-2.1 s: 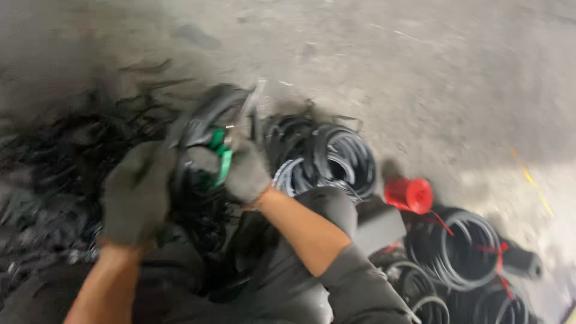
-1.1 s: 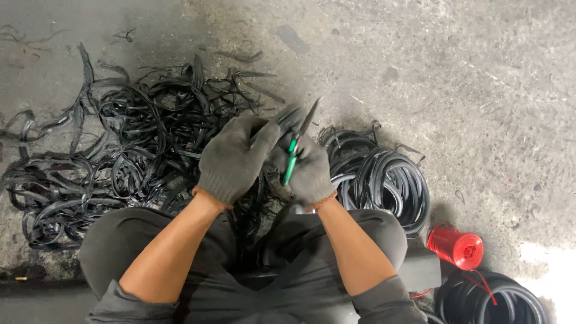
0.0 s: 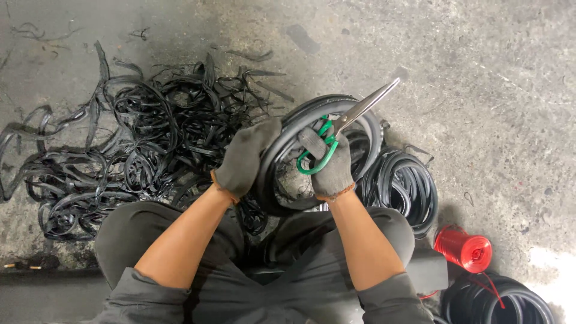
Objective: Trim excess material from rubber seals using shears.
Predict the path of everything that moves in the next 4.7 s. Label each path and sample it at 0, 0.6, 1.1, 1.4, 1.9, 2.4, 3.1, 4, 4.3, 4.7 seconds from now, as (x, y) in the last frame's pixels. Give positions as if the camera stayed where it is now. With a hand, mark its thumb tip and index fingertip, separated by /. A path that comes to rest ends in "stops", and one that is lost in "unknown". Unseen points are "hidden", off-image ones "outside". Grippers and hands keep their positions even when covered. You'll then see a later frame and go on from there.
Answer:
green-handled shears: (337, 127) (304, 140) (335, 123) (330, 128) (329, 130) (347, 111) (376, 117) (361, 107) (332, 144) (462, 111)
black rubber seal ring: (317, 153) (272, 125) (301, 149) (301, 143) (298, 122) (274, 116) (265, 129) (306, 127) (313, 131) (289, 138)
left hand: (272, 123)/(285, 126) (260, 109)/(269, 115) (275, 121)/(286, 121) (273, 121)/(284, 117) (310, 158)/(296, 118) (236, 113)/(237, 103) (210, 140)/(214, 105) (297, 154)/(279, 120) (319, 135)/(302, 139) (250, 99)/(254, 115)
right hand: (304, 133)/(305, 127) (273, 158)/(277, 149) (307, 130)/(306, 121) (296, 138)/(299, 128) (300, 145)/(299, 128) (327, 115)/(323, 117) (356, 119)/(359, 123) (350, 114)/(349, 111) (325, 141)/(319, 127) (444, 110)/(446, 115)

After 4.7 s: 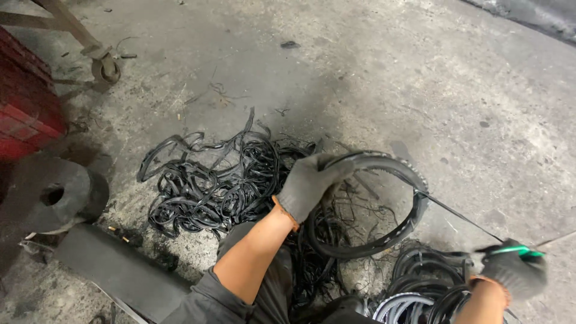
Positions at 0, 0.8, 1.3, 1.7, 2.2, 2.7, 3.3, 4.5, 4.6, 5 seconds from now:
green-handled shears: (529, 251) (441, 229) (437, 193) (385, 223) (379, 220) (407, 218) (403, 224) (393, 226) (394, 228) (398, 228)
black rubber seal ring: (367, 204) (277, 115) (344, 209) (356, 233) (352, 194) (333, 187) (326, 189) stops
left hand: (350, 167)/(346, 180) (273, 127)/(274, 129) (337, 202)/(337, 197) (357, 220)/(352, 188) (327, 177)/(337, 171) (356, 206)/(361, 199) (359, 216)/(368, 193) (367, 225)/(376, 212) stops
right hand: (509, 244)/(510, 249) (448, 236)/(454, 235) (417, 201)/(419, 195) (366, 233)/(376, 219) (356, 224)/(373, 211) (378, 229)/(397, 210) (400, 248)/(417, 222) (396, 251)/(413, 222) (396, 251)/(412, 223) (399, 246)/(410, 222)

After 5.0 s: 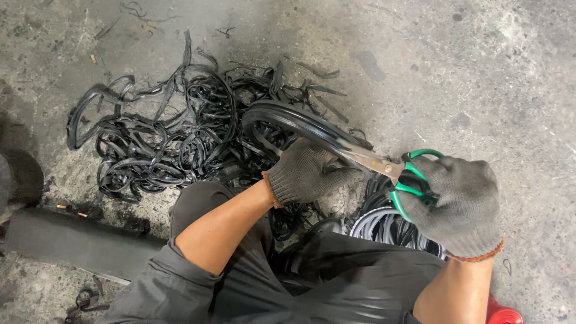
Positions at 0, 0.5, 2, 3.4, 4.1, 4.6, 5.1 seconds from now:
green-handled shears: (392, 170) (384, 169) (419, 180) (370, 215) (376, 242) (372, 235) (378, 240)
black rubber seal ring: (307, 140) (309, 141) (329, 152) (312, 175) (302, 162) (314, 175) (312, 176)
left hand: (358, 176)/(364, 151) (359, 176)/(366, 157) (376, 199)/(376, 185) (284, 145)/(311, 123) (285, 138)/(314, 136) (312, 160)/(334, 157) (310, 160)/(335, 160)
right hand: (392, 189)/(404, 161) (386, 196)/(403, 162) (401, 202)/(414, 183) (356, 227)/(363, 215) (368, 262)/(386, 242) (368, 253)/(384, 232) (371, 261)/(391, 241)

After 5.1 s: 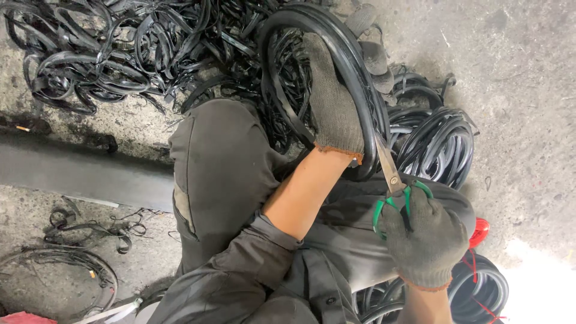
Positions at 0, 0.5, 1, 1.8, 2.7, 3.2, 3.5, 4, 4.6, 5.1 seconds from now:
green-handled shears: (395, 184) (400, 182) (398, 181) (397, 171) (398, 168) (406, 174) (402, 169) (400, 167) (398, 160) (407, 162)
black rubber seal ring: (324, 90) (321, 87) (324, 90) (326, 87) (326, 92) (328, 93) (329, 94) (330, 94) (333, 94) (340, 94)
left hand: (325, 65)/(361, 70) (324, 57)/(364, 62) (327, 65)/(361, 68) (328, 62)/(366, 65) (335, 71)/(370, 72) (336, 68)/(375, 76) (338, 68)/(381, 74) (335, 82)/(373, 74) (340, 66)/(398, 69) (344, 68)/(403, 69)
right hand: (383, 206)/(411, 186) (394, 202)/(415, 183) (393, 198)/(411, 188) (390, 192)/(410, 178) (392, 192)/(406, 176) (401, 195)/(416, 178) (397, 194)/(416, 173) (392, 192)/(415, 172) (389, 187)/(422, 162) (399, 183)/(415, 170)

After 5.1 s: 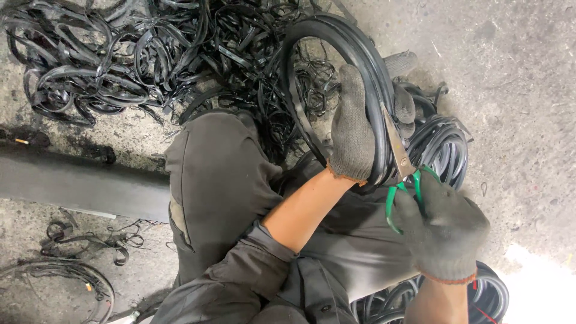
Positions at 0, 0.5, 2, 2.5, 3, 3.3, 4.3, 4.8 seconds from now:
green-handled shears: (404, 166) (404, 169) (380, 184) (386, 184) (393, 190) (395, 181) (403, 180) (400, 170)
black rubber seal ring: (338, 99) (355, 102) (336, 102) (336, 102) (339, 101) (339, 101) (335, 97) (337, 102)
left hand: (343, 73)/(402, 74) (356, 77)/(410, 78) (315, 65)/(369, 65) (318, 67)/(368, 72) (327, 72)/(375, 76) (327, 76)/(373, 79) (262, 137)/(293, 136) (274, 142)/(302, 139)
right hand: (396, 187)/(412, 174) (379, 184)/(400, 163) (366, 206)/(394, 192) (376, 206)/(401, 191) (387, 212)/(406, 192) (384, 201)/(411, 180) (397, 202)/(418, 178) (391, 195)/(414, 176)

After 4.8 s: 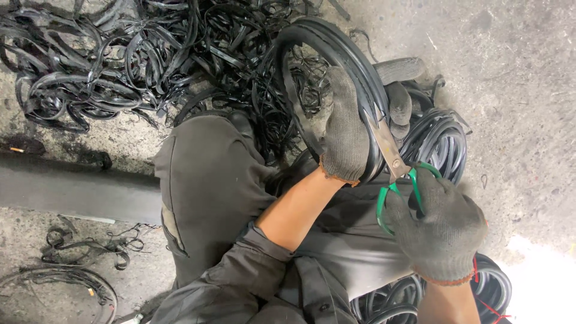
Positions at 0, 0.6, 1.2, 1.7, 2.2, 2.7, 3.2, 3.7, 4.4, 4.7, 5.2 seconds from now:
green-handled shears: (397, 167) (399, 166) (404, 164) (413, 161) (445, 180) (419, 174) (450, 188) (425, 197) (421, 197) (426, 195) (422, 202)
black rubber seal ring: (332, 99) (331, 100) (339, 98) (340, 96) (350, 117) (386, 137) (399, 131) (408, 105) (399, 106) (396, 108) (401, 109)
left hand: (271, 143)/(299, 139) (331, 100)/(365, 93) (354, 97)/(382, 90) (345, 101)/(376, 96) (351, 110)/(404, 119) (407, 130)/(425, 128) (407, 139)/(411, 131) (419, 147)/(432, 123) (408, 139)/(419, 117) (409, 138)/(415, 119) (411, 138)/(422, 118)
right hand: (388, 192)/(411, 172) (393, 192)/(415, 174) (395, 192)/(424, 168) (404, 181)/(424, 169) (439, 184)/(438, 179) (390, 194)/(405, 176) (435, 198)/(450, 184) (413, 219)/(447, 199) (409, 217)/(445, 203) (415, 214)/(447, 201) (412, 220)/(438, 202)

